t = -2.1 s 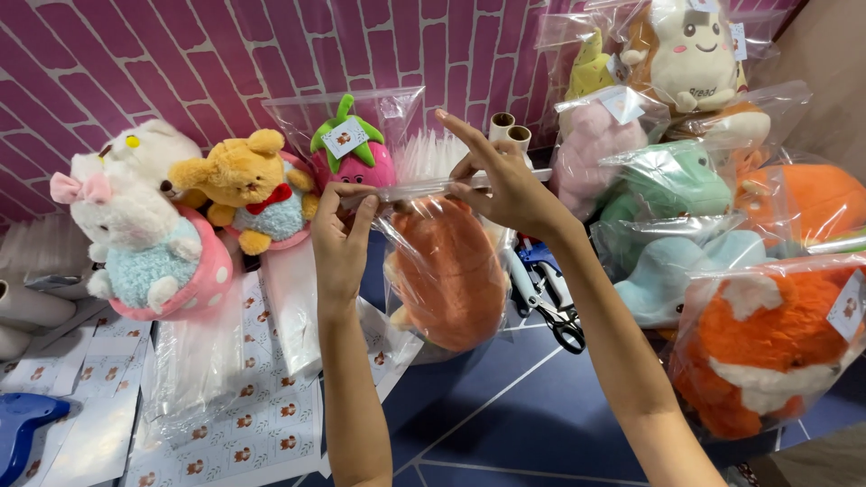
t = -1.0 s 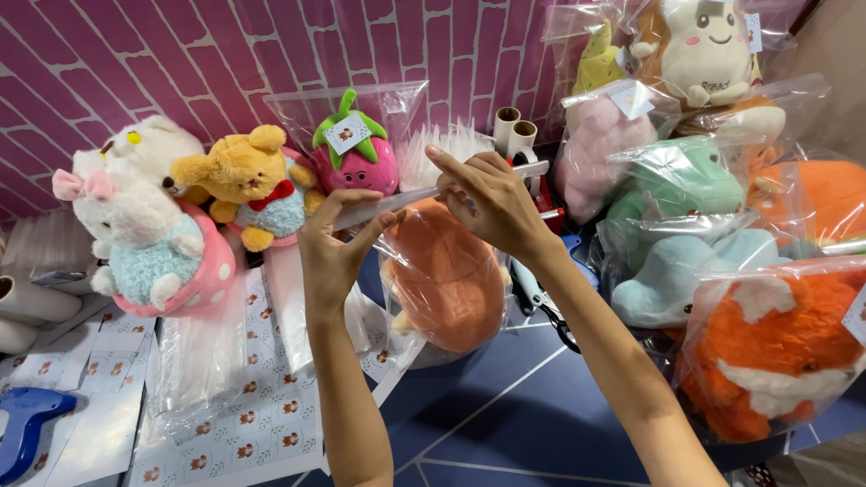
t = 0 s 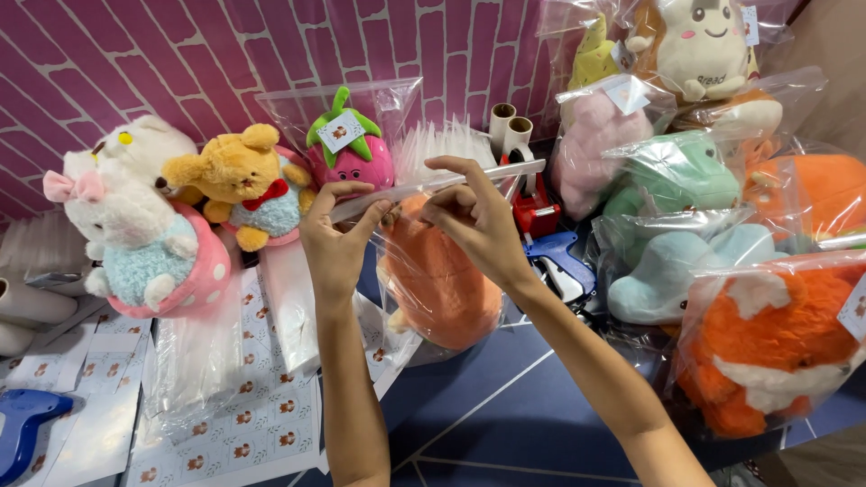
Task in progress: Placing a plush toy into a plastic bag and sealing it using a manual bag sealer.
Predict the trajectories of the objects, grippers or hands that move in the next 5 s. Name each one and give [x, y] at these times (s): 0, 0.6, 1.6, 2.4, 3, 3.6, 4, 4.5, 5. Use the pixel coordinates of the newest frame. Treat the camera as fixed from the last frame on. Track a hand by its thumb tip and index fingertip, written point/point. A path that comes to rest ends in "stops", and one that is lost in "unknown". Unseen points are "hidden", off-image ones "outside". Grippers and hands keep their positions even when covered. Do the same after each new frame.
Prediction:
left hand: [397, 203]/[378, 190] [392, 203]/[374, 188] [387, 202]/[371, 194] [392, 196]/[374, 189] [377, 194]/[360, 190] [368, 200]/[351, 191] [362, 211]/[349, 200] [371, 200]/[360, 193] [359, 207]/[364, 192]
right hand: [426, 212]/[426, 162] [402, 215]/[394, 207] [401, 215]/[386, 201] [422, 205]/[402, 207] [508, 138]/[504, 125] [501, 179]/[489, 171] [505, 176]/[494, 172] [514, 171]/[505, 145] [481, 269]/[464, 261]

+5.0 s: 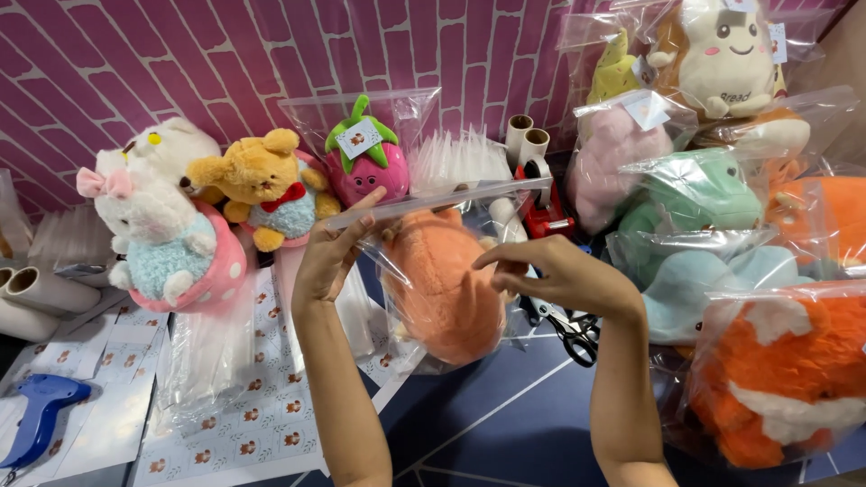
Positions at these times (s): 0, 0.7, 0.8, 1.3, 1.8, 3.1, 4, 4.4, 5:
orange and cream snail plush in clear zip bag: [444, 281] [467, 286] [477, 288] [480, 259] [468, 251] [457, 247] [454, 248] [447, 235] [447, 231]
left hand: [374, 213]/[380, 198] [392, 231]/[411, 211] [417, 244]/[424, 210] [467, 234]/[441, 205] [464, 202]/[450, 189] [436, 236]/[405, 188] [424, 274]/[408, 193] [421, 262]/[399, 194] [430, 315]/[412, 248]
right hand: [492, 279]/[475, 271] [490, 288]/[501, 237] [497, 277]/[509, 230] [515, 225]/[511, 206] [505, 231]/[506, 210] [491, 198]/[497, 174] [496, 235]/[490, 198] [477, 228]/[476, 199] [470, 249]/[481, 196]

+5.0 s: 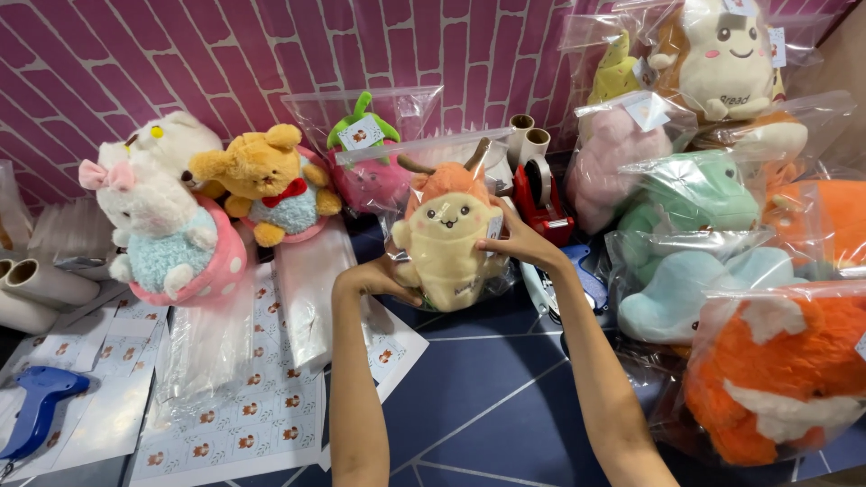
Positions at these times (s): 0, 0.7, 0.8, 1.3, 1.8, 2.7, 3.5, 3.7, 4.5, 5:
orange and cream snail plush in clear zip bag: [448, 229] [452, 225] [454, 218] [447, 202] [432, 225] [388, 208] [394, 216] [397, 219] [421, 222] [416, 219]
left hand: [430, 312]/[413, 245] [430, 282]/[416, 223] [426, 279]/[407, 206] [402, 221]/[395, 220] [427, 263]/[395, 214] [379, 250]/[360, 215] [367, 252]/[352, 216] [368, 251]/[356, 213] [408, 260]/[355, 233] [405, 263]/[360, 240]
right hand: [471, 246]/[482, 195] [469, 244]/[487, 187] [471, 240]/[493, 181] [471, 224]/[493, 165] [460, 242]/[470, 196] [418, 216]/[429, 179] [439, 222]/[449, 195] [440, 237]/[451, 208] [447, 258]/[466, 230] [445, 269]/[461, 234]

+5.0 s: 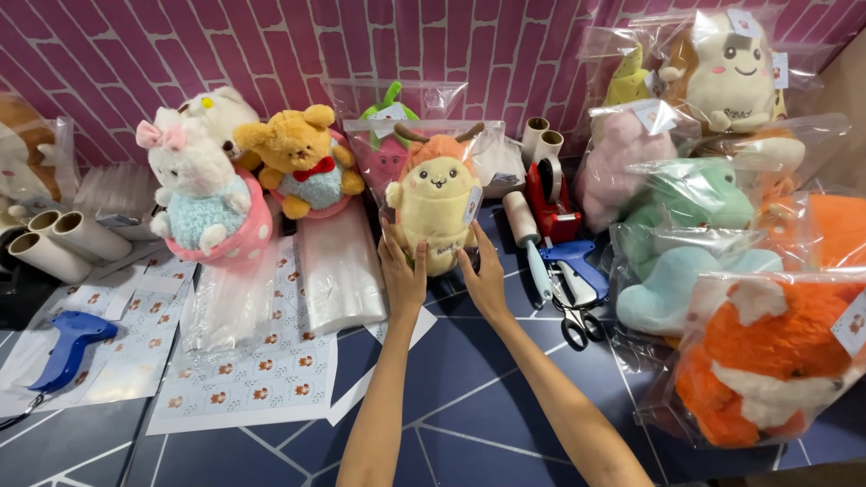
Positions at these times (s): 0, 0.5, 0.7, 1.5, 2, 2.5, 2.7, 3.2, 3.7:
orange and cream snail plush in clear zip bag: [434, 202] [436, 199] [436, 199] [439, 199] [449, 194] [460, 189] [463, 193] stops
left hand: [422, 241]/[381, 217] [424, 237]/[384, 216] [423, 238]/[384, 216] [426, 237]/[381, 214] [433, 239]/[405, 208] [439, 227]/[418, 215] [419, 218]/[406, 209] [307, 208]/[267, 218] [309, 201]/[285, 210]
right hand: [457, 251]/[474, 220] [474, 251]/[478, 220] [462, 247]/[475, 215] [472, 217]/[478, 199] [475, 219]/[493, 196] [488, 212]/[507, 190] [492, 213]/[522, 189] stops

